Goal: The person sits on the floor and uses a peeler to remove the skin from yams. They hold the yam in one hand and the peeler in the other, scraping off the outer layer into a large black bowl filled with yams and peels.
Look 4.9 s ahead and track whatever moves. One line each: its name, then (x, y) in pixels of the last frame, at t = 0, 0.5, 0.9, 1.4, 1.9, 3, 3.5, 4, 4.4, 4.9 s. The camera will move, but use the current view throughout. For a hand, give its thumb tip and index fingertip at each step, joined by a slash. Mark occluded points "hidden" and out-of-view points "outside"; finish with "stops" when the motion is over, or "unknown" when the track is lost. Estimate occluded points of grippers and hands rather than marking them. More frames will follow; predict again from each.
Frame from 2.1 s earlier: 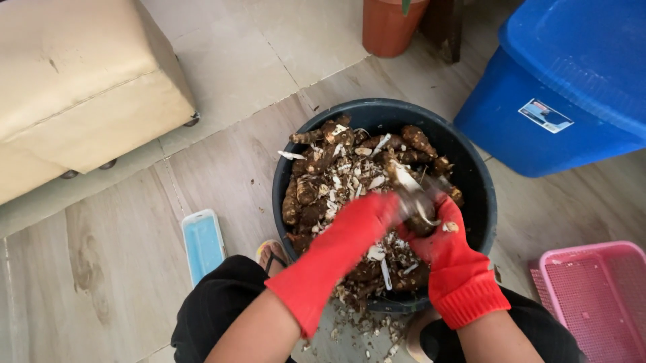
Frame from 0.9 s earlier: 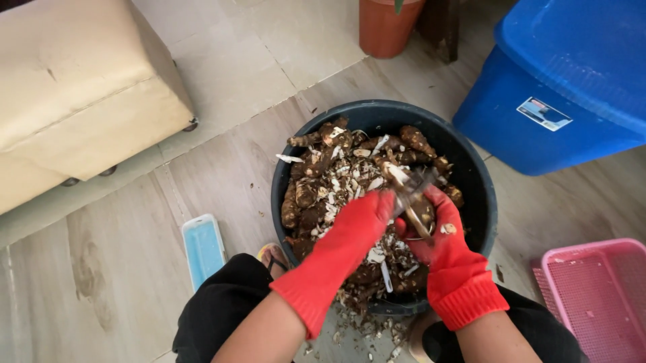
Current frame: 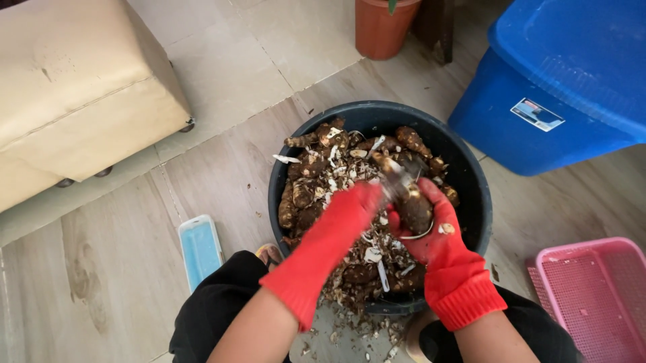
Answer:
partly peeled yam: (407, 196) (408, 193) (407, 191) (408, 196) (406, 198) (411, 192) (409, 196) (417, 190) (421, 188) (413, 192)
metal peeling knife: (397, 182) (416, 201) (415, 206) (416, 201) (406, 195) (413, 215) (409, 190) (424, 215) (421, 201) (403, 183)
left hand: (393, 191)/(391, 213) (399, 205)/(393, 217) (399, 205)/(390, 227) (401, 210)/(389, 225) (393, 202)/(384, 221) (398, 217)/(386, 226) (404, 200)/(397, 220) (412, 212)/(402, 229) (413, 209)/(403, 228) (387, 189)/(383, 207)
right hand: (423, 183)/(402, 189) (427, 190)/(412, 190) (425, 193)/(407, 195) (422, 188)/(396, 194) (417, 189)/(401, 197) (424, 185)/(410, 187) (418, 182)/(404, 189) (425, 175)/(413, 181) (432, 177)/(415, 176) (422, 183)/(414, 184)

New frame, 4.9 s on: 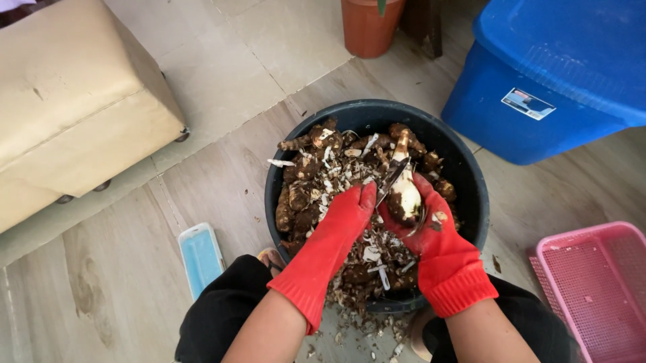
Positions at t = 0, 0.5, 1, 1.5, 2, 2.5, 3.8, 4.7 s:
partly peeled yam: (404, 189) (404, 188) (405, 182) (406, 175) (404, 177) (397, 189) (414, 182) (389, 191)
metal peeling knife: (392, 180) (403, 181) (427, 209) (411, 205) (412, 205) (396, 176) (417, 214) (385, 174)
left hand: (376, 187)/(374, 206) (392, 195)/(384, 215) (411, 214)/(404, 229) (400, 207)/(387, 227) (398, 205)/(391, 220) (374, 180)/(366, 187) (405, 214)/(395, 224) (366, 182)/(370, 200)
right hand: (412, 179)/(404, 180) (413, 175)/(400, 180) (422, 184)/(403, 181) (419, 172)/(404, 181) (410, 173)/(402, 177) (405, 177)/(392, 186) (425, 172)/(404, 178) (400, 177)/(388, 184)

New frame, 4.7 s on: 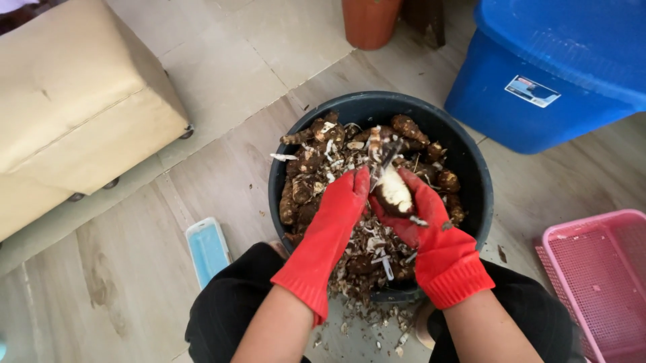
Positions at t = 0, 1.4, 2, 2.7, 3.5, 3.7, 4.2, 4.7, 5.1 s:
partly peeled yam: (390, 182) (390, 219) (388, 218) stops
metal peeling knife: (385, 164) (395, 225) (397, 225) (378, 201) (381, 199) (390, 217) (395, 225) (405, 232) (401, 232)
left hand: (365, 173)/(370, 190) (381, 225)/(373, 217) (386, 225)/(375, 231) (374, 207)/(366, 226) (377, 204)/(377, 227) (383, 221)/(376, 239) (383, 224)/(376, 237) (392, 226)/(381, 243) (385, 222)/(378, 239)
right hand: (400, 167)/(389, 175) (403, 211)/(396, 215) (398, 205)/(388, 207) (392, 198)/(383, 209) (404, 200)/(389, 207) (400, 199)/(386, 204) (394, 203)/(383, 206) (399, 204)/(386, 204) (401, 206)/(382, 208)

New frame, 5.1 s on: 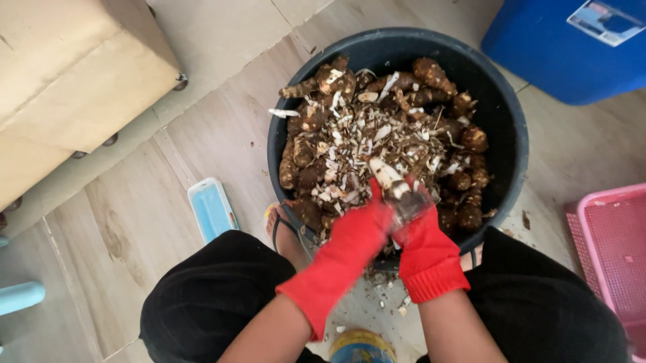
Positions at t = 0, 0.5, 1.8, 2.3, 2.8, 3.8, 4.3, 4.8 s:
partly peeled yam: (394, 187) (395, 185) (391, 192) (387, 181) (382, 191) stops
metal peeling knife: (409, 210) (414, 213) (377, 166) (393, 198) (386, 177) (374, 165) (378, 166) (379, 169)
left hand: (390, 200)/(383, 214) (394, 205)/(383, 213) (362, 174)/(351, 175) (376, 200)/(363, 201) (369, 184)/(358, 187) (360, 167)/(349, 169) (359, 173)/(351, 175) (362, 178)/(352, 182)
right hand: (411, 178)/(390, 179) (405, 177)/(390, 177) (402, 175)/(388, 181) (400, 172)/(386, 177) (396, 178)/(385, 182) (393, 175)/(383, 176) (389, 176)/(374, 183) (392, 179)/(375, 186)

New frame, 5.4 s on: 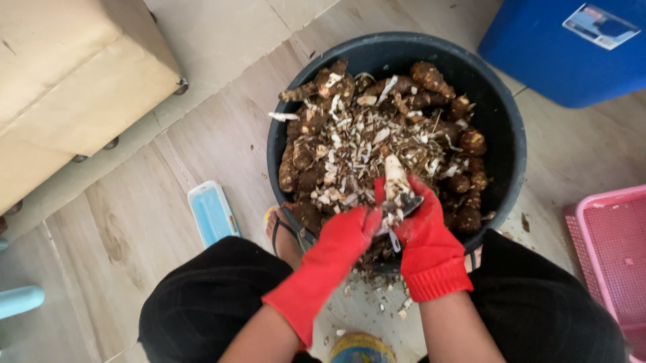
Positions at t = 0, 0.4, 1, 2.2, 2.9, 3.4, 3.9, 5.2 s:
partly peeled yam: (397, 187) (389, 188) (398, 178) (413, 122) (426, 117) (430, 117) (427, 118) (428, 122)
metal peeling knife: (403, 211) (382, 180) (391, 192) (420, 134) (428, 135) (425, 128) (413, 132) (425, 107)
left hand: (381, 213)/(370, 219) (362, 183)/(354, 184) (370, 199)/(359, 194) (433, 171)/(388, 115) (433, 179)/(400, 125) (433, 164)/(393, 127) (413, 178)/(402, 139) (407, 128)/(394, 123)
right hand: (409, 173)/(390, 175) (401, 175)/(394, 177) (404, 167)/(392, 173) (421, 89)/(395, 100) (457, 91)/(444, 105) (462, 99)/(443, 109) (456, 93)/(433, 100) (403, 137)/(413, 85)

